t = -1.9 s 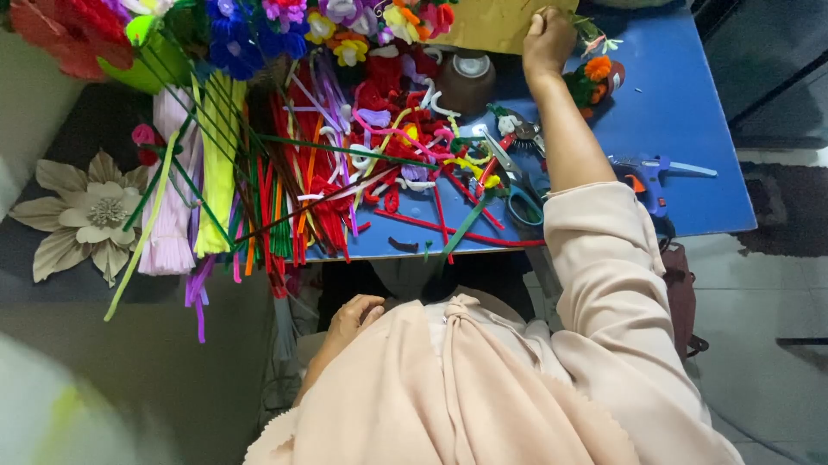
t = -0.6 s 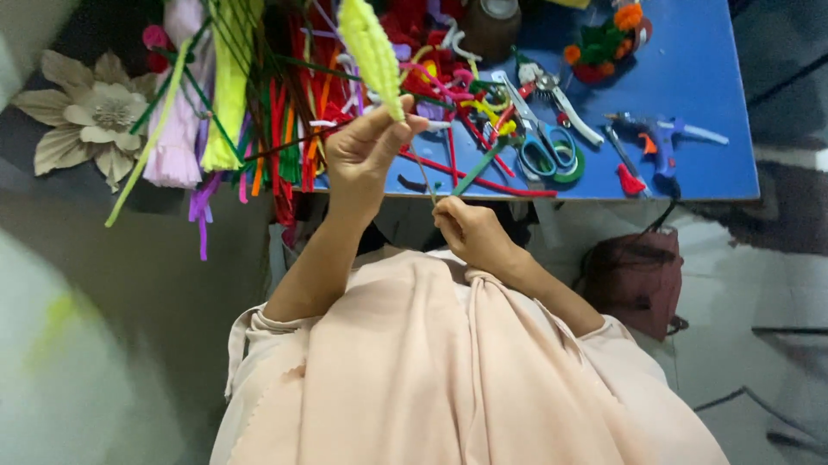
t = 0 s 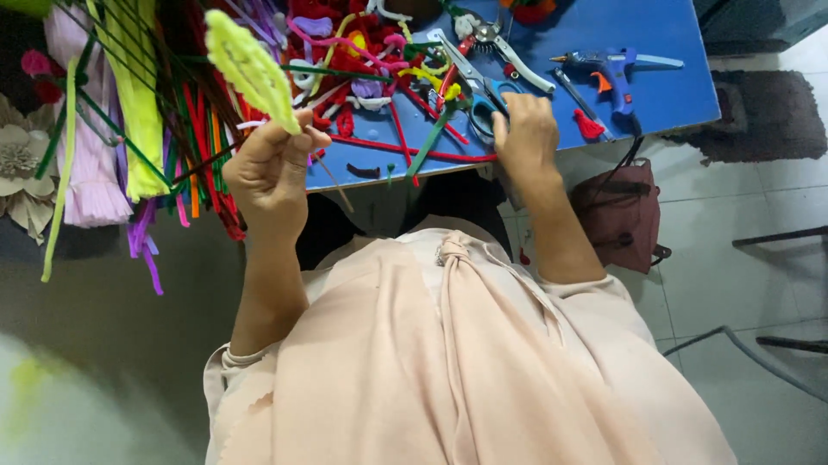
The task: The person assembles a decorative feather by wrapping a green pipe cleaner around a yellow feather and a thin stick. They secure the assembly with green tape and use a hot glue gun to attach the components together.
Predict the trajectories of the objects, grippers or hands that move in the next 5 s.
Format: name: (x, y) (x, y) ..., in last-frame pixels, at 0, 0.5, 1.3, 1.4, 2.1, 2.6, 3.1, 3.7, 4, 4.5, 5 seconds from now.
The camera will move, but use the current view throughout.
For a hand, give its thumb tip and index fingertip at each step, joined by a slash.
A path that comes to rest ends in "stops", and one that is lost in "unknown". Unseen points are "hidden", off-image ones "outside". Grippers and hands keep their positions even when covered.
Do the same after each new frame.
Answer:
yellow pipe-cleaner feather on a thin stick: (256, 80) (311, 86) (365, 102) (364, 102) (376, 108) (393, 97) (351, 82) (22, 163) (162, 135) (375, 95) (389, 107)
blue-handled scissors: (476, 88) (474, 69) (359, 106) stops
roll of green tape: (516, 117) (516, 117) (516, 117) (516, 117) (516, 117) (516, 117) (517, 120) (530, 118) (544, 114) (533, 112) (533, 112)
strip of green tape: (431, 139) (431, 139) (431, 139) (431, 139) (418, 165) (411, 145) (373, 175) (197, 182) (278, 186) (425, 192) (408, 164)
left hand: (309, 134)/(308, 116) (326, 140)/(330, 125) (356, 151)/(362, 147) (355, 154)/(358, 141) (359, 155)/(377, 148) (379, 141)/(390, 137) (347, 132)/(367, 132) (36, 189)/(33, 161) unknown
right hand: (496, 115)/(503, 100) (492, 107)/(495, 90) (430, 130)/(441, 132) (470, 104)/(483, 118) (426, 155)/(426, 152) (418, 114)/(412, 114) (491, 117)/(489, 108) (515, 141)/(524, 121) (514, 132)/(533, 117) (482, 110)/(484, 88) (430, 127)/(418, 148)

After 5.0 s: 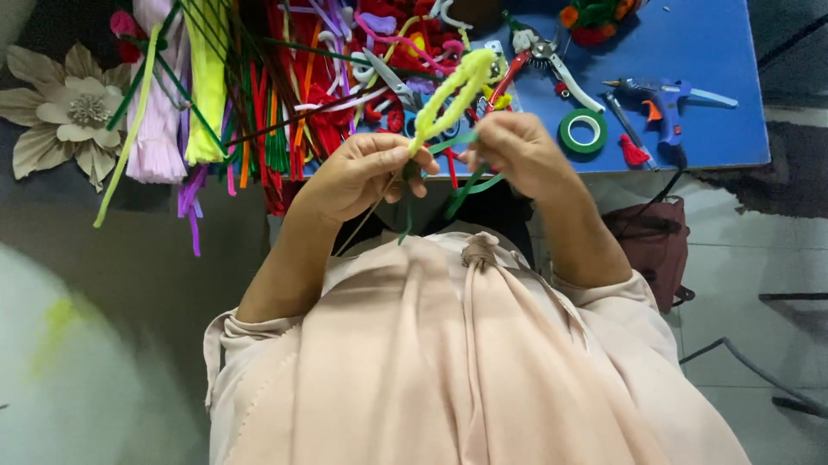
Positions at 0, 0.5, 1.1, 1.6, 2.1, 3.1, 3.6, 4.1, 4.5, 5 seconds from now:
yellow pipe-cleaner feather on a thin stick: (448, 103) (438, 108) (475, 139) (474, 111) (467, 117) (478, 127) stops
strip of green tape: (455, 161) (522, 162) (491, 221) (450, 208) (439, 210) (474, 210) (470, 213) (471, 212) stops
left hand: (406, 150)/(429, 153) (398, 156)/(419, 160) (431, 174)/(443, 175) (442, 161)/(453, 146) (434, 155)/(447, 155) (439, 166)/(450, 159) (445, 166)/(450, 185) (444, 171)/(451, 187) (450, 168)/(450, 167) (447, 168)/(450, 175)
right hand: (482, 129)/(467, 148) (597, 152)/(580, 169) (451, 160)/(456, 194) (447, 148)/(439, 141) (458, 168)/(455, 171) (450, 161)/(454, 168) (452, 169)/(456, 165) stops

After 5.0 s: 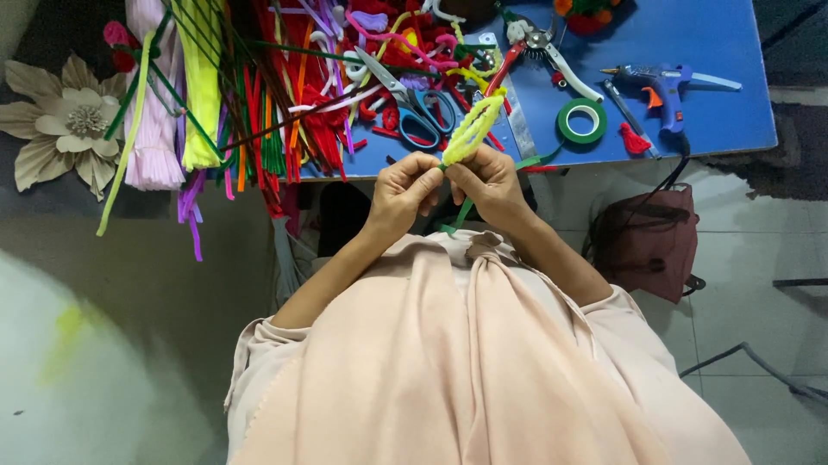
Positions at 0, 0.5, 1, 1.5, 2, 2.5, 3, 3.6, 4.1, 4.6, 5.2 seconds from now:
yellow pipe-cleaner feather on a thin stick: (471, 130) (472, 132) (473, 129) (475, 126) (477, 132) (476, 126) (473, 123) (477, 123) (466, 110) (476, 111) (476, 116)
right hand: (447, 167)/(449, 172) (448, 168)/(447, 174) (442, 168)/(444, 177) (449, 164)/(451, 171) (442, 168)/(441, 176) (443, 161)/(446, 173) (444, 164)/(443, 170) (448, 162)/(436, 159) (441, 158)/(440, 166) (442, 159)/(444, 164) (441, 165)/(446, 169)

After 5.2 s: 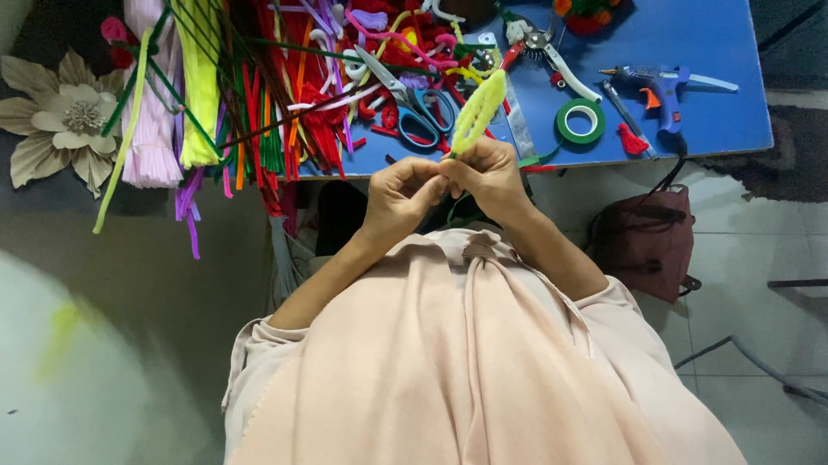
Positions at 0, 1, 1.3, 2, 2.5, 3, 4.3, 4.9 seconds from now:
yellow pipe-cleaner feather on a thin stick: (476, 115) (474, 112) (468, 111) (474, 104) (479, 109) (480, 98) (495, 102) (518, 47)
strip of green tape: (454, 207) (458, 209) (459, 208) (453, 209) (456, 209) (460, 204) (462, 208) (478, 194)
left hand: (447, 178)/(445, 172) (432, 161)/(432, 161) (430, 158)/(435, 166) (435, 164)/(444, 168) (435, 163)/(443, 169) (442, 165)/(447, 165) (452, 175)/(448, 159) (451, 118)/(459, 94)
right hand: (441, 164)/(446, 168) (445, 160)/(441, 155) (443, 160)/(441, 154) (445, 156)/(438, 165) (447, 161)/(438, 159) (445, 155)/(445, 161) (450, 155)/(448, 162) (461, 105)/(466, 116)

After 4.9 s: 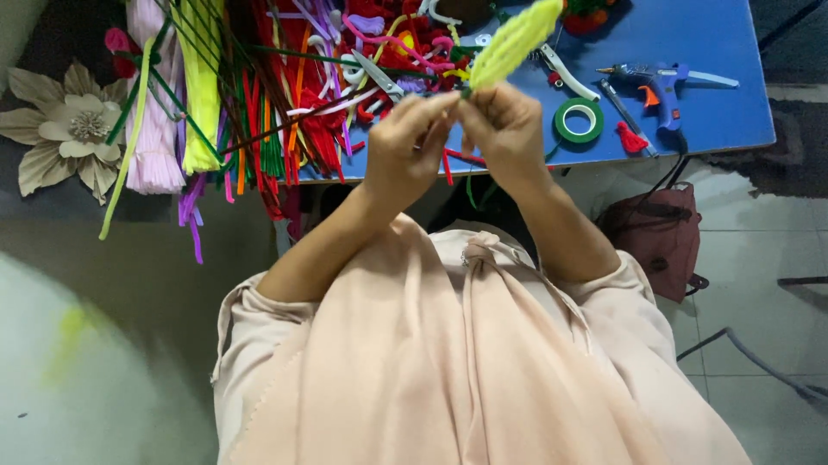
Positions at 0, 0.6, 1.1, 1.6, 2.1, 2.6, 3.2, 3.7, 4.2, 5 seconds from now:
yellow pipe-cleaner feather on a thin stick: (511, 48) (484, 19) (491, 23) (513, 32) (539, 41) (735, 18) (522, 68) (515, 93) (524, 89) (529, 87)
strip of green tape: (475, 194) (472, 187) (474, 187) (481, 184) (502, 174) (506, 171) (483, 184) (479, 192) stops
left hand: (447, 119)/(454, 95) (449, 94)/(458, 86) (455, 99)/(453, 95) (453, 110)/(464, 107) (372, 243)/(393, 225) (325, 202)/(343, 202) (385, 193)/(406, 198) (408, 176)/(423, 166) (411, 190)/(427, 177) (406, 187)/(421, 176)
right hand: (457, 107)/(462, 117) (462, 85)/(449, 71) (463, 87)/(460, 92) (467, 95)/(456, 96) (473, 98)/(482, 121) (652, 62)/(634, 60) (474, 117)/(473, 121) (490, 123)/(473, 120) (499, 124)/(482, 120) (489, 131)/(475, 126)

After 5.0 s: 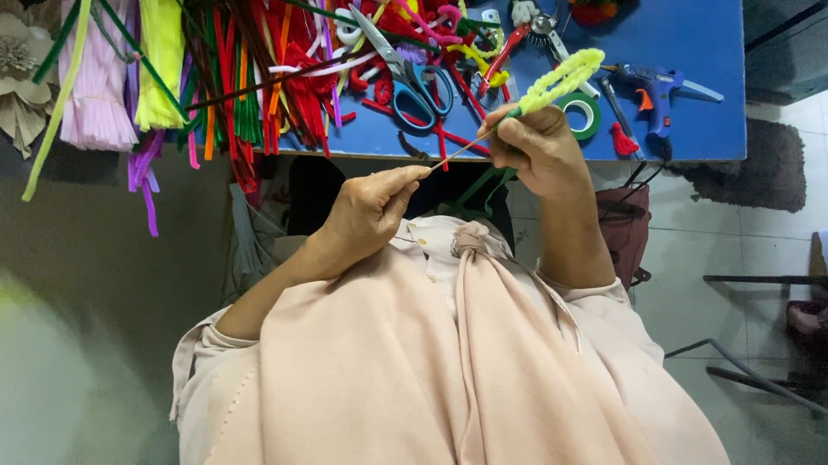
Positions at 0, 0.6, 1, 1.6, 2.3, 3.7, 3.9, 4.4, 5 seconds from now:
yellow pipe-cleaner feather on a thin stick: (558, 84) (558, 88) (562, 100) (545, 79) (510, 103) (549, 64) (541, 72) (551, 68) (535, 67)
left hand: (414, 179)/(431, 168) (415, 181)/(432, 172) (418, 186)/(435, 175) (419, 188)/(438, 186) stops
right hand: (502, 124)/(487, 118) (498, 130)/(486, 122) (493, 139)/(484, 132) (493, 121)/(474, 126) (459, 147)/(448, 148) (507, 109)/(485, 100) (498, 115)/(476, 105) (501, 113)/(479, 103) (486, 123)/(469, 113)

